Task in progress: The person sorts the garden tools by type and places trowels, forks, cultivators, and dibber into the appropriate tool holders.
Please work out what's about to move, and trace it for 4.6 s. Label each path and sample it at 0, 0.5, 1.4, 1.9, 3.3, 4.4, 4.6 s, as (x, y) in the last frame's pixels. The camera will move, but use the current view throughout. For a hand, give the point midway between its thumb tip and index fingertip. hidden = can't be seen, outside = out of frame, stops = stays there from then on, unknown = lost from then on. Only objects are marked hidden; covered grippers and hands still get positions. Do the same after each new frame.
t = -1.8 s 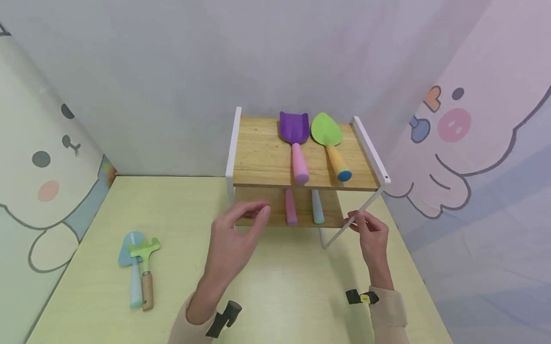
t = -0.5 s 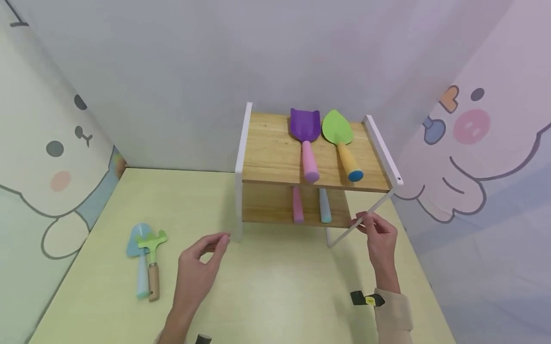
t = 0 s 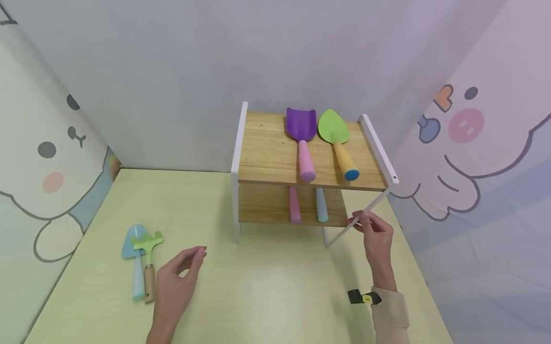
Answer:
green hand rake with wooden handle: (149, 266) (149, 266) (149, 266) (149, 266) (163, 268) (174, 266) (178, 265)
left hand: (201, 253) (183, 260) (148, 275) (141, 277) (157, 279) (170, 279) (173, 279)

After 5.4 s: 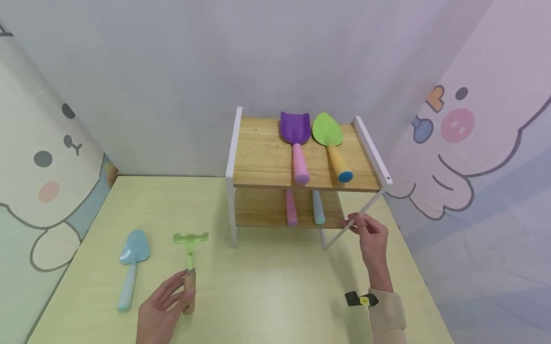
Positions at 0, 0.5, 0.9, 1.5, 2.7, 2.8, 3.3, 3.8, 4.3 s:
green hand rake with wooden handle: (191, 269) (204, 270) (219, 269) (240, 259) (254, 220) (255, 217) (260, 206) (264, 200) (263, 200)
left hand: (185, 283) (198, 284) (213, 282) (235, 273) (251, 233) (252, 229) (260, 215) (266, 205) (268, 207)

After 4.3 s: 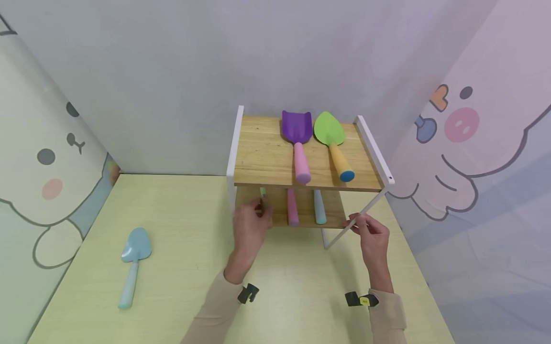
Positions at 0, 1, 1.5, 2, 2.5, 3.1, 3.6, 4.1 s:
left hand: (269, 207) (262, 201) (266, 202) (267, 214) (257, 228) (238, 243) (220, 250) (205, 255)

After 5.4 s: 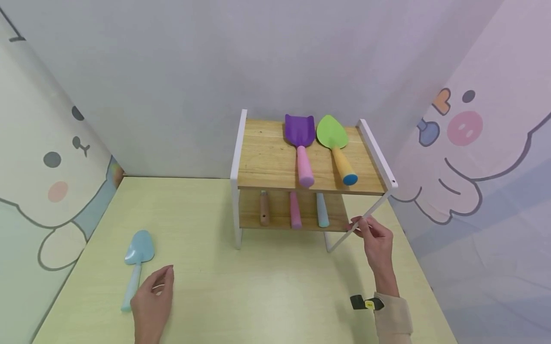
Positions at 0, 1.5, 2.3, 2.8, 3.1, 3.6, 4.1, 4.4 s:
light blue trowel: (138, 268) (138, 268) (137, 268) (140, 269) (143, 268) (149, 264) (158, 258) (164, 255)
left hand: (166, 272) (119, 290) (126, 291) (128, 290) (134, 289) (145, 285) (156, 283) (161, 281)

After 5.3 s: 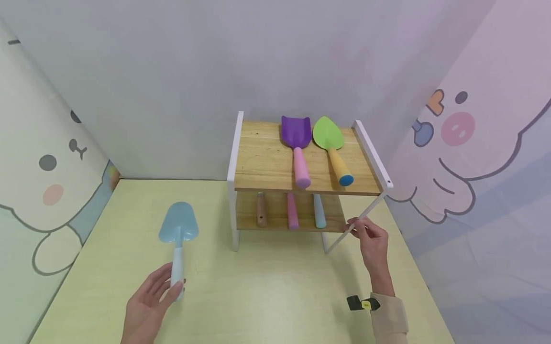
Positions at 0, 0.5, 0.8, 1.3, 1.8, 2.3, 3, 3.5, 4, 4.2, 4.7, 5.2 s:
light blue trowel: (178, 248) (191, 250) (205, 253) (222, 246) (239, 228) (244, 207) (252, 176) (254, 169) (256, 164) (257, 161) (263, 153) (264, 148)
left hand: (174, 278) (185, 280) (197, 283) (213, 278) (227, 265) (232, 249) (241, 207) (247, 188) (253, 182) (260, 179) (269, 167) (266, 163)

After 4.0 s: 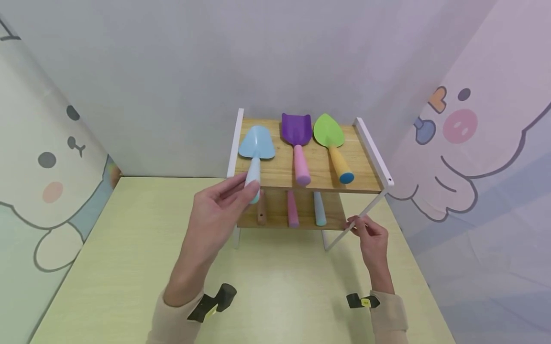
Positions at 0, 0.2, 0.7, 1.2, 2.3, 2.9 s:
light blue trowel: (256, 161) (257, 158) (262, 151) (264, 145) stops
left hand: (253, 180) (259, 177) (269, 165) (266, 161) (266, 178) unknown

